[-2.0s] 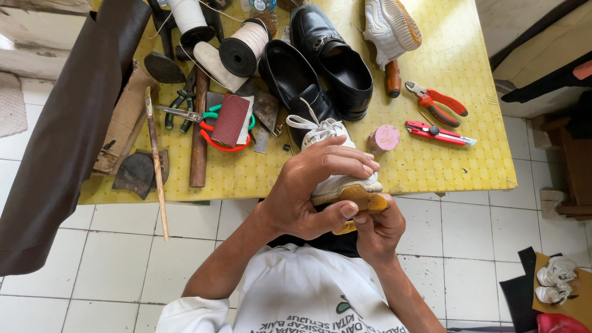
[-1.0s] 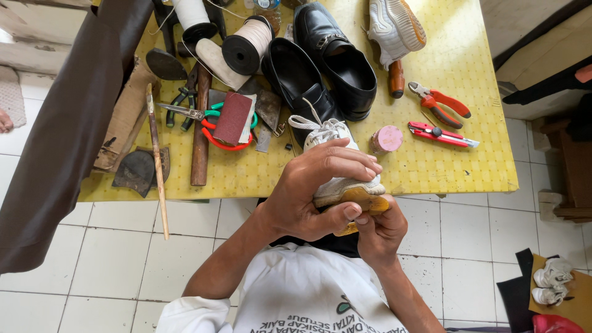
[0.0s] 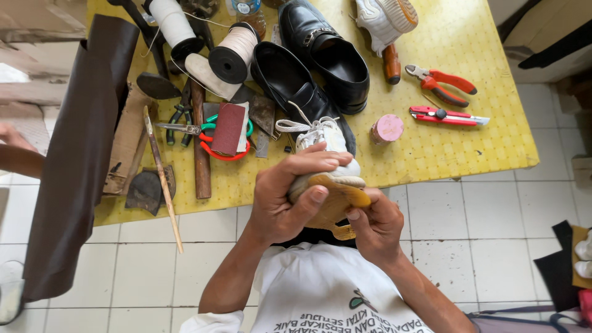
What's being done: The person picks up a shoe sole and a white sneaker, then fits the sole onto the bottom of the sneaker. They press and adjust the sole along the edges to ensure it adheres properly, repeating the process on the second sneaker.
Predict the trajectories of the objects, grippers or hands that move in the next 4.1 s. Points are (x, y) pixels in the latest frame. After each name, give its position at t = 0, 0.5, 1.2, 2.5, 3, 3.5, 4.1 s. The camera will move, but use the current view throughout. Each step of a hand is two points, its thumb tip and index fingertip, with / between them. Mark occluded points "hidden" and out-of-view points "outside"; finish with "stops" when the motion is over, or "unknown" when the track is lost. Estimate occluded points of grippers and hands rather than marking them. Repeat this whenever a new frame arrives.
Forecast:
white sneaker: (326, 153) (316, 146) (313, 139) (292, 152) (296, 150) stops
brown rubber shoe sole: (335, 203) (299, 184) (284, 174) (273, 193) (278, 192) (277, 188) (274, 184)
left hand: (323, 193)/(332, 172) (279, 165)/(289, 147) (243, 151)/(255, 134) (266, 181)/(246, 161) (275, 178)/(251, 160) (274, 174)/(250, 161) (262, 172)/(237, 159)
right hand: (356, 213)/(355, 212) (330, 199)/(326, 204) (316, 188)/(319, 197) (293, 204)/(297, 207) (297, 204)/(300, 206) (299, 197)/(301, 204) (296, 185)/(301, 198)

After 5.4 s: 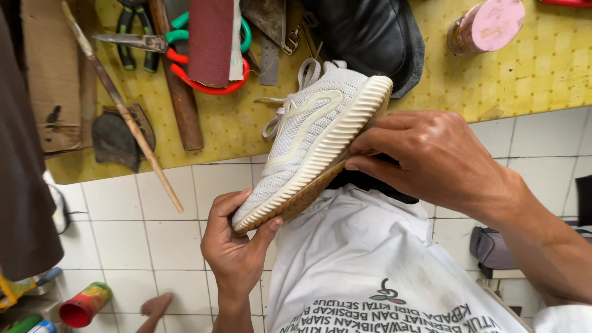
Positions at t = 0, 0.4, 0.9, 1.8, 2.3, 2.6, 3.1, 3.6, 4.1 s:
white sneaker: (305, 143) (301, 143) (299, 140) (284, 131) (285, 131) (287, 132) (296, 136) (359, 185) (370, 200)
brown rubber shoe sole: (313, 190) (314, 186) (312, 184) (297, 174) (299, 172) (305, 168) (320, 168) (388, 207) (394, 225)
left hand: (278, 223)/(249, 199) (275, 221)/(246, 195) (267, 218)/(240, 191) (248, 203)/(232, 172) (255, 207)/(239, 177) (259, 209)/(243, 178) (271, 222)/(260, 196) (345, 267)/(332, 242) (346, 242)/(334, 200)
right hand: (351, 165)/(360, 159) (349, 161)/(348, 134) (343, 152)/(340, 133) (348, 139)/(342, 130) (346, 127)/(337, 114) (349, 128)/(341, 99) (376, 123)/(378, 94) (400, 185)/(413, 156) (404, 212)/(410, 183)

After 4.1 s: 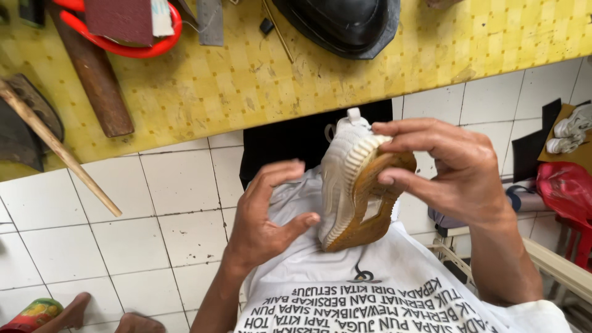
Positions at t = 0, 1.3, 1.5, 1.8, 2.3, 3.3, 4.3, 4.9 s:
white sneaker: (342, 176) (356, 174) (356, 174) (356, 173) (354, 176) (351, 183) (341, 182) (327, 160)
brown rubber shoe sole: (370, 202) (371, 214) (372, 214) (372, 215) (369, 216) (366, 222) (358, 221) (336, 205)
left hand: (319, 225)/(302, 179) (350, 209)/(361, 170) (355, 219)/(362, 172) (354, 216)/(359, 173) (351, 220)/(355, 178) (348, 226)/(351, 190) (337, 218)/(342, 188) (299, 183)/(316, 153)
right hand: (380, 186)/(386, 153) (392, 192)/(409, 194) (392, 194)/(410, 196) (391, 205)/(411, 199) (388, 202)/(409, 201) (383, 208)/(405, 207) (369, 201)/(351, 181) (364, 187)/(336, 154)

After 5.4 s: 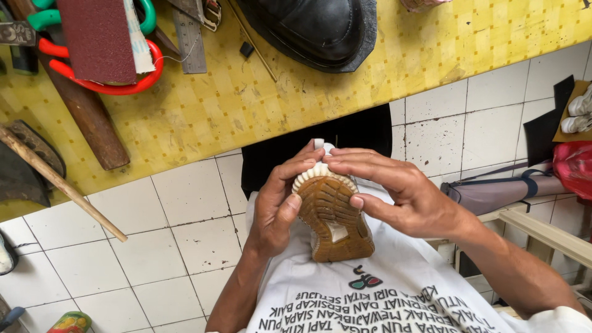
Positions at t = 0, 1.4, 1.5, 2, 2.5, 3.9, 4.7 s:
white sneaker: (322, 174) (327, 186) (328, 185) (343, 182) (358, 184) (328, 193) (326, 190)
brown rubber shoe sole: (334, 218) (349, 198) (351, 197) (365, 193) (380, 188) (331, 193) (329, 190)
left hand: (299, 202)/(313, 169) (356, 217)/(318, 148) (355, 208)/(320, 146) (368, 195)/(338, 148) (382, 205)/(358, 157) (319, 182)/(303, 140) (325, 193)/(299, 138)
right hand: (353, 205)/(331, 170) (371, 188)/(361, 139) (374, 185)/(364, 136) (383, 186)/(370, 131) (364, 202)/(360, 160) (344, 168)/(335, 133) (340, 196)/(336, 139)

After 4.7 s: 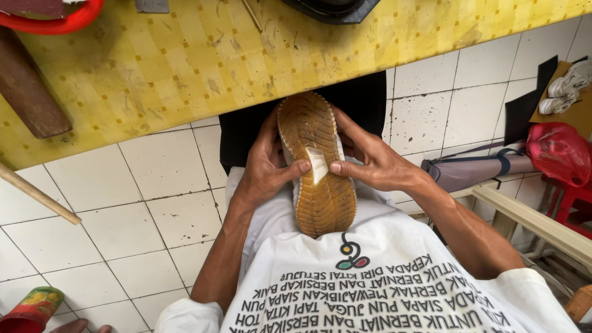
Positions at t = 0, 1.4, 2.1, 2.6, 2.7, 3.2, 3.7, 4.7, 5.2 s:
white sneaker: (314, 165) (293, 149) (308, 138) (307, 144) (306, 146) (308, 143) (311, 144) (316, 146) (321, 143)
brown rubber shoe sole: (317, 165) (306, 166) (312, 157) (308, 166) (306, 168) (304, 171) (317, 166) (321, 167) (324, 165)
left hand: (313, 168)/(285, 105) (299, 175)/(286, 148) (301, 166)/(296, 149) (296, 162)/(300, 157) (296, 162)/(299, 159) (294, 157)/(299, 154) (307, 172)/(306, 158) (307, 172)/(309, 164) (309, 170)/(319, 157)
right hand: (330, 171)/(328, 107) (319, 175)/(307, 144) (330, 158)/(332, 137) (325, 166)/(327, 151) (325, 168)/(327, 155) (323, 176)/(318, 171) (333, 161)/(333, 147) (335, 162)/(337, 156) (341, 162)/(342, 155)

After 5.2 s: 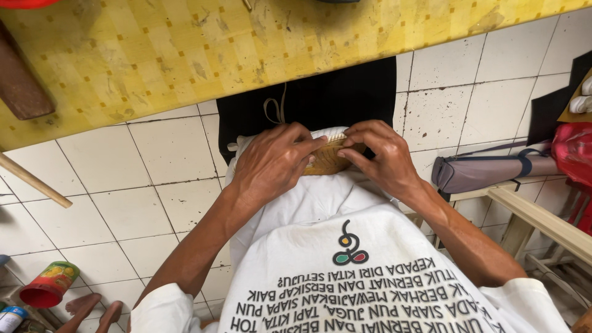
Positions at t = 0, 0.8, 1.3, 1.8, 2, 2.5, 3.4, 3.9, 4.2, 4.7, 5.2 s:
white sneaker: (324, 136) (328, 136) (332, 136) (337, 135) (338, 135) (339, 137) (339, 140) (338, 139) (336, 139) (326, 140) (323, 150)
brown rubber shoe sole: (327, 159) (333, 158) (333, 159) (339, 158) (339, 159) (340, 161) (340, 163) (339, 162) (337, 163) (330, 160) (322, 168)
left hand: (311, 164)/(322, 151) (324, 160)/(319, 154) (325, 159)/(330, 154) (335, 157)/(338, 150) (334, 157)/(337, 153) (336, 159)/(334, 154) (335, 160)/(338, 157) (335, 160)/(337, 158) (335, 161)/(337, 158) (317, 165)/(317, 152) (322, 167)/(309, 169)
right hand: (344, 157)/(346, 150) (352, 156)/(351, 146) (350, 154)/(352, 150) (356, 155)/(357, 147) (355, 155)/(356, 149) (354, 155)/(356, 152) (354, 156)/(353, 152) (350, 156)/(348, 149) (345, 157)/(346, 148) (346, 154)/(347, 145) (328, 175)/(317, 146)

